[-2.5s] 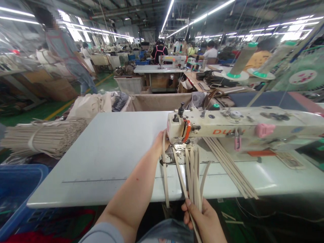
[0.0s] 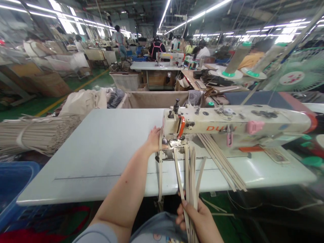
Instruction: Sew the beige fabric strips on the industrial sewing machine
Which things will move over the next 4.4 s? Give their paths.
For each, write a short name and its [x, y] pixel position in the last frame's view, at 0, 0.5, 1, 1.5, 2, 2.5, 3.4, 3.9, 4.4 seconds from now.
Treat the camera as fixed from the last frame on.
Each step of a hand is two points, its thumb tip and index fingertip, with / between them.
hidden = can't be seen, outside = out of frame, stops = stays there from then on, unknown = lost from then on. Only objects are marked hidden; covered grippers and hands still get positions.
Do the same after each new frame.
bunch of beige fabric strips: [191, 189] [190, 187] [188, 184] [187, 183] [189, 184] [190, 189] [191, 187] [193, 188] [190, 187]
beige fabric strip: [181, 188] [178, 185] [176, 178] [174, 173] [174, 168] [172, 161] hidden hidden hidden
beige fabric strip: hidden hidden hidden hidden hidden hidden [183, 185] [182, 184] [176, 180]
left hand: [166, 148]/[165, 130] [165, 142]/[166, 130] [167, 135]/[169, 131] [166, 134]/[169, 131] unknown
right hand: [182, 196]/[181, 197] [179, 194]/[180, 189] [177, 187]/[179, 182] [176, 184]/[178, 180] [180, 188]/[178, 189] [183, 194]/[178, 193] [182, 193]/[180, 197] [183, 197]/[182, 202] [179, 191]/[179, 194]

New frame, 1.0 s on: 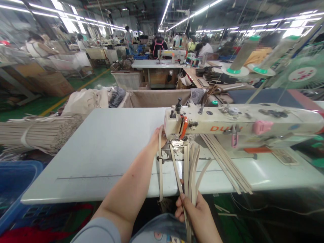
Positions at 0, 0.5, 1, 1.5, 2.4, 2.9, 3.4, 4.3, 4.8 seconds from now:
bunch of beige fabric strips: [191, 186] [190, 185] [192, 186] [193, 191] [194, 189] [196, 191] [193, 189] [191, 187] [191, 186]
beige fabric strip: [178, 180] [176, 174] [176, 170] [174, 162] hidden hidden hidden hidden hidden
beige fabric strip: hidden hidden hidden hidden [185, 187] [184, 185] [178, 181] [177, 175] [176, 171]
right hand: [179, 189]/[181, 183] [178, 186]/[180, 182] [182, 190]/[180, 190] [185, 196]/[181, 195] [185, 196]/[183, 199] [186, 200]/[185, 204] [181, 194]/[181, 196] [180, 190]/[182, 194] [180, 188]/[181, 192]

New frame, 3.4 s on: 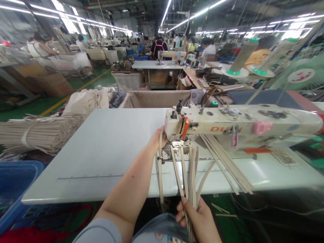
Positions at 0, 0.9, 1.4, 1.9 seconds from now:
beige fabric strip: [179, 181] [177, 175] [176, 171] [176, 170]
left hand: [169, 136]/[172, 131] [168, 134]/[171, 131] [167, 135]/[170, 133] [169, 151]/[169, 130]

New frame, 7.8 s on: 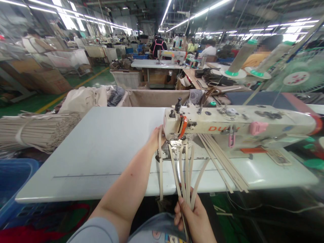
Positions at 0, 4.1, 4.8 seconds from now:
right hand: [180, 193]/[180, 188] [179, 189]/[179, 181] [178, 186]/[178, 179]

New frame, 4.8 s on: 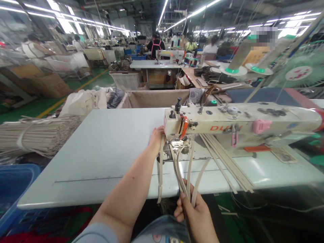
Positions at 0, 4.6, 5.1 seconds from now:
right hand: [180, 188]/[180, 181] [180, 185]/[180, 179] [185, 193]/[181, 192]

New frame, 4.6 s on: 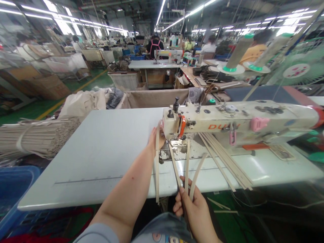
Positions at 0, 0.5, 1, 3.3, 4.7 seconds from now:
bunch of beige fabric strips: [188, 186] [191, 189] [191, 191] [189, 181] [213, 161]
beige fabric strip: [176, 173] [176, 172] [172, 160] hidden hidden
beige fabric strip: hidden hidden hidden [181, 186] [176, 172]
right hand: [179, 184]/[180, 178] [184, 191]/[181, 191] [187, 191]/[180, 190] [180, 186]/[178, 178] [211, 167]/[208, 164]

